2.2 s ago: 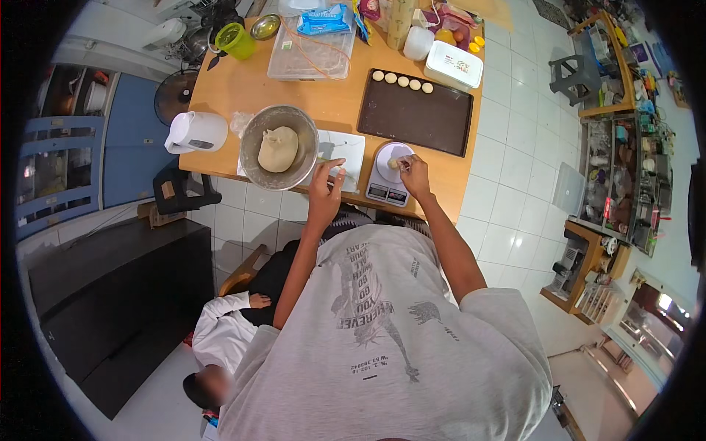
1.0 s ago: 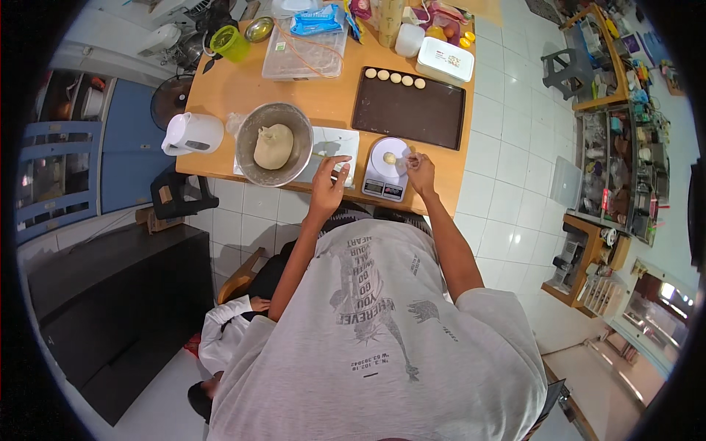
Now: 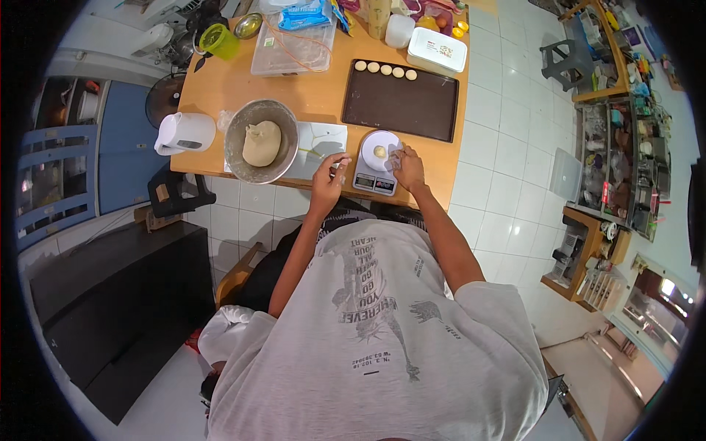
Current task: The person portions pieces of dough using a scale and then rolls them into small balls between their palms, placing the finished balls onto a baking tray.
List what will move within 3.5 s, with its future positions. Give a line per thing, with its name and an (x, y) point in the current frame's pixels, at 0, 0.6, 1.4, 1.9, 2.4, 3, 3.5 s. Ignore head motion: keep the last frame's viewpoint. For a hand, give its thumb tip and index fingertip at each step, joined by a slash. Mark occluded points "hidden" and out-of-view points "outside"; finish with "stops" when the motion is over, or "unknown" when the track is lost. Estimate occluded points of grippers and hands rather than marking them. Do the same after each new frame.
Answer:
left hand: (347, 162)/(347, 155) (339, 167)/(340, 159) (339, 162)/(340, 156) (341, 162)/(343, 157) (359, 163)/(363, 158) (299, 138)/(306, 131) (254, 147)/(249, 127)
right hand: (394, 162)/(394, 154) (396, 162)/(394, 156) (386, 156)/(385, 148) (413, 164)/(412, 159) (434, 183)/(431, 178) (365, 153)/(361, 148) (279, 146)/(281, 134)

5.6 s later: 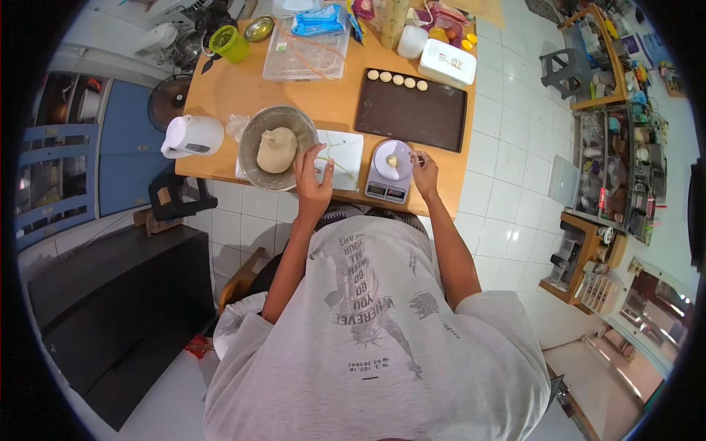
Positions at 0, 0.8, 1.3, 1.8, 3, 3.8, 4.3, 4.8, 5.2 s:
small dough piece: (392, 161) (392, 161) (395, 159) (386, 159) (216, 132) (231, 122) (225, 120) (219, 110) (227, 118)
left hand: (331, 163)/(325, 146) (371, 171)/(369, 162) (360, 178)/(359, 171) (338, 166)/(348, 163) (236, 107)/(265, 95) (243, 97)/(281, 94) (234, 92)/(274, 87) (231, 87)/(267, 80) (242, 92)/(276, 91)
right hand: (412, 156)/(411, 155) (435, 191)/(431, 191) (395, 159)/(397, 151) (383, 163)/(384, 155) (250, 147)/(247, 129) (255, 146)/(258, 135) (251, 130)/(258, 124) (240, 144)/(247, 138) (260, 121)/(258, 107)

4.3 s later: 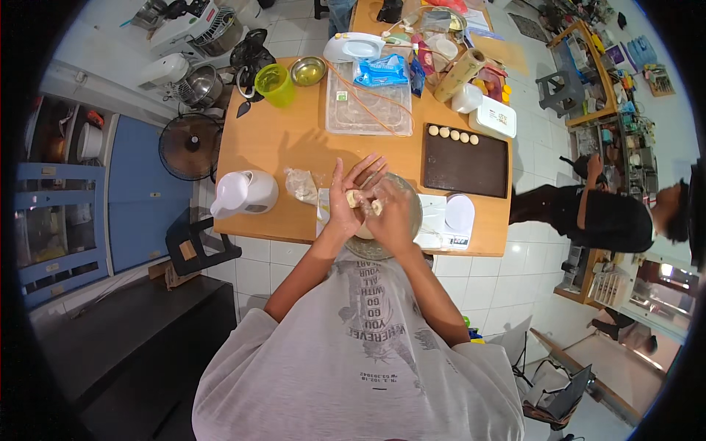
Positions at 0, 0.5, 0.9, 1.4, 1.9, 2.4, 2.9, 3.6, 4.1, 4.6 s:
left hand: (334, 159)/(374, 154) (336, 154)/(372, 148) (340, 157)/(377, 159) (341, 162)/(378, 169) (346, 157)/(389, 161) (347, 159)/(387, 163) (348, 158)/(385, 158) (342, 157)/(373, 151) (349, 155)/(380, 143) (354, 162)/(386, 165)
right hand: (360, 202)/(364, 195) (354, 219)/(353, 210) (378, 196)/(372, 180) (356, 219)/(356, 204) (371, 204)/(367, 191) (366, 219)/(362, 203) (376, 197)/(370, 183) (357, 215)/(354, 193) (363, 214)/(366, 187) (372, 210)/(370, 194)

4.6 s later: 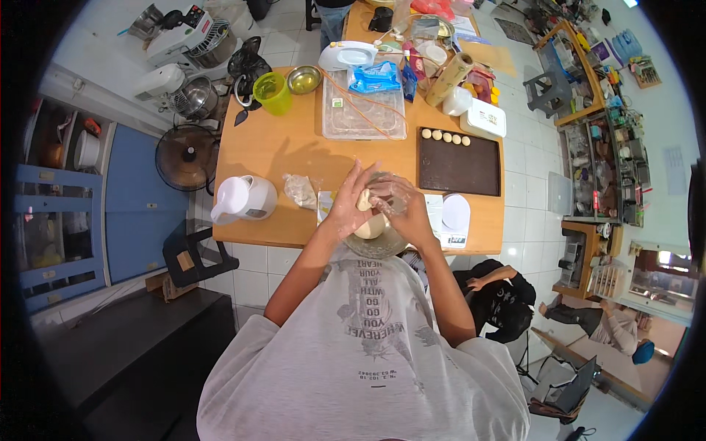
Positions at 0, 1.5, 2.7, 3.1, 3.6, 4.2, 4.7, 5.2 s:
left hand: (355, 161)/(384, 165) (342, 167)/(381, 169) (357, 168)/(389, 177) (358, 163)/(386, 173) (355, 168)/(383, 175) (361, 171)/(388, 177) (346, 162)/(370, 169) (350, 167)/(383, 173)
right hand: (373, 207)/(371, 192) (366, 213)/(364, 194) (371, 213)/(370, 201) (370, 216)/(370, 201) (371, 212)/(370, 200) (372, 210)/(372, 200) (359, 221)/(360, 203) (365, 216)/(362, 202)

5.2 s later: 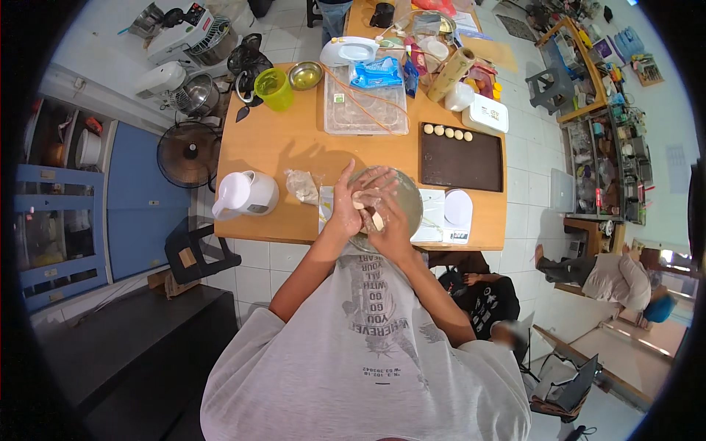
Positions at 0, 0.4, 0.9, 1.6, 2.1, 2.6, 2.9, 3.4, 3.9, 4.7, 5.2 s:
left hand: (351, 161)/(385, 167) (353, 158)/(393, 149) (329, 162)/(374, 140) (322, 166)/(369, 138) (340, 160)/(387, 138) (327, 146)/(373, 133) (327, 146)/(380, 129) (335, 161)/(384, 138) (328, 156)/(382, 134) (353, 168)/(409, 149) (341, 158)/(401, 138)
right hand: (366, 211)/(363, 196) (369, 177)/(381, 145) (347, 198)/(351, 153) (363, 187)/(357, 149) (367, 184)/(367, 147) (360, 206)/(369, 162) (368, 205)/(384, 152) (364, 190)/(368, 154) (361, 196)/(355, 163) (368, 202)/(356, 173) (380, 199)/(374, 164)

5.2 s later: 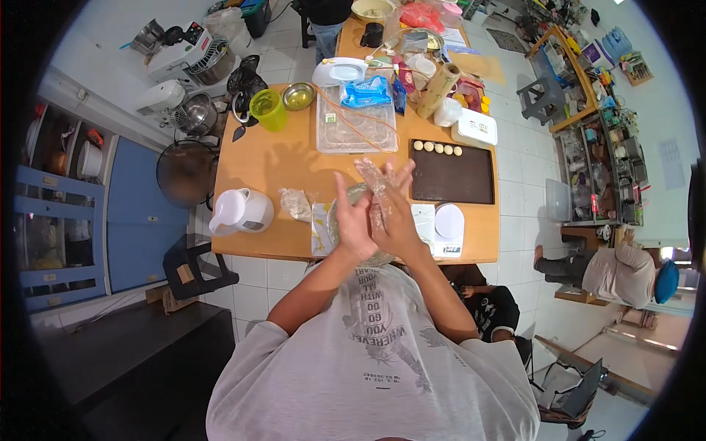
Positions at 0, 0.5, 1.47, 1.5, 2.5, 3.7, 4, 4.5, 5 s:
left hand: (328, 174)/(386, 153) (325, 177)/(386, 157) (335, 167)/(392, 154) (337, 167)/(392, 155) (318, 160)/(372, 137) (327, 159)/(383, 143) (325, 160)/(378, 144) (335, 171)/(387, 154) (318, 173)/(375, 150)
right hand: (367, 213)/(360, 179) (356, 207)/(352, 172) (366, 197)/(366, 157) (366, 196)/(364, 157) (342, 200)/(338, 165) (354, 189)/(352, 154) (389, 182)/(386, 150) (354, 198)/(348, 168) unknown

